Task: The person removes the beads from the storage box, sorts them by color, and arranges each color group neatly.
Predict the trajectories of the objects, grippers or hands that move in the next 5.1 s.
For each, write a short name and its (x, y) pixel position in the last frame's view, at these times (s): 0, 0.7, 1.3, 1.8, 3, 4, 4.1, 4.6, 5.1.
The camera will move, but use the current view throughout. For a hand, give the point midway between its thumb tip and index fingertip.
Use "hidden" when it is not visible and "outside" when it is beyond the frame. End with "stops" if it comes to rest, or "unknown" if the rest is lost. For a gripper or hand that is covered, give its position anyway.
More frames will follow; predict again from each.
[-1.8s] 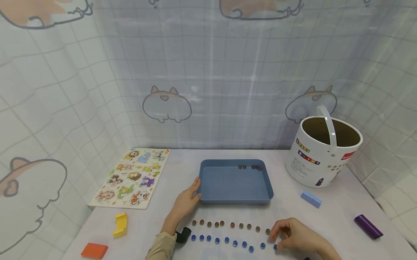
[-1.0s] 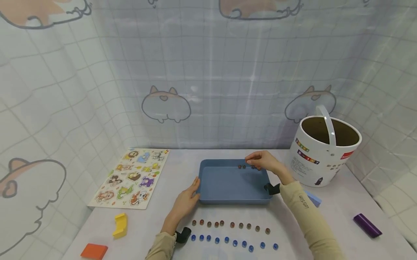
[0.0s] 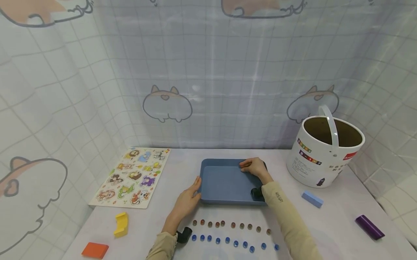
reddish-brown glass bead: hidden hidden (253, 170) (270, 184) (278, 231) stops
right hand: (236, 168) (237, 168) (248, 171) (267, 188) (269, 235) (240, 173) (238, 172) (232, 164) (227, 168)

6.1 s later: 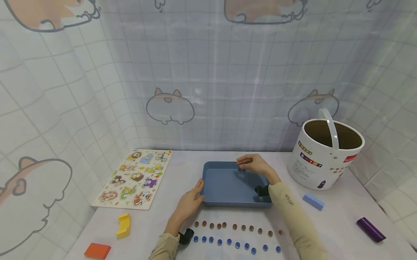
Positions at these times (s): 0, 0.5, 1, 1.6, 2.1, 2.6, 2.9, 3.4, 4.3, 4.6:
reddish-brown glass bead: hidden (266, 175) (284, 212) (288, 231) stops
reddish-brown glass bead: (226, 168) (226, 168) (226, 168) (226, 168) (226, 168) (226, 168) (226, 168) (208, 169) (219, 161) (240, 167)
right hand: (234, 165) (263, 178) (281, 215) (279, 233) (268, 187) (222, 162) (211, 164) (202, 170) (214, 162) (235, 168)

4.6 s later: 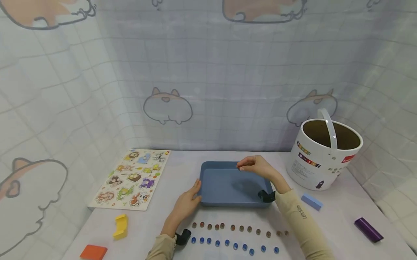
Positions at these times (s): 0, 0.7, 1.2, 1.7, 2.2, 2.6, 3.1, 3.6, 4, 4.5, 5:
reddish-brown glass bead: (239, 168) (284, 200) (293, 230) stops
blue glass bead: (242, 169) (242, 169) (242, 169) (242, 169) (242, 169) (242, 169) (241, 170) (240, 170) (246, 160) (270, 167) (282, 198)
right hand: (234, 168) (279, 202) (287, 231) (284, 222) (257, 171) (236, 162) (235, 168) (234, 171) (242, 159) (265, 166) (278, 200)

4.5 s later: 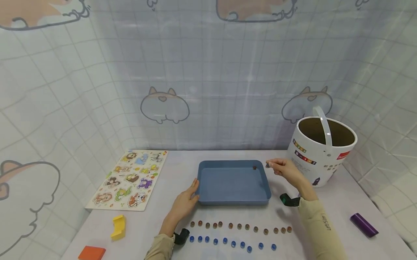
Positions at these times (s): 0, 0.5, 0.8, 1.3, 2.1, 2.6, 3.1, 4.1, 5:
blue glass bead: (267, 165) (279, 195) (284, 217) (283, 245) (280, 248) stops
right hand: (262, 165) (275, 197) (280, 219) (280, 246) (278, 215) (240, 167) (229, 167) (234, 164) (220, 163)

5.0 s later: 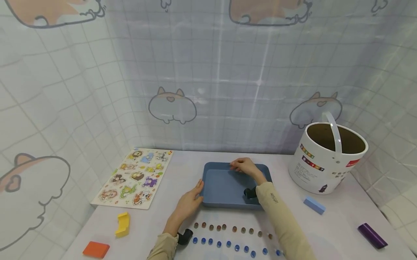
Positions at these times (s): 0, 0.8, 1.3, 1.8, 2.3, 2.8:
reddish-brown glass bead: hidden (224, 171) (229, 172) (233, 172) (258, 168) (286, 192)
right hand: (226, 165) (217, 171) (222, 174) (227, 171) (253, 169) (284, 192)

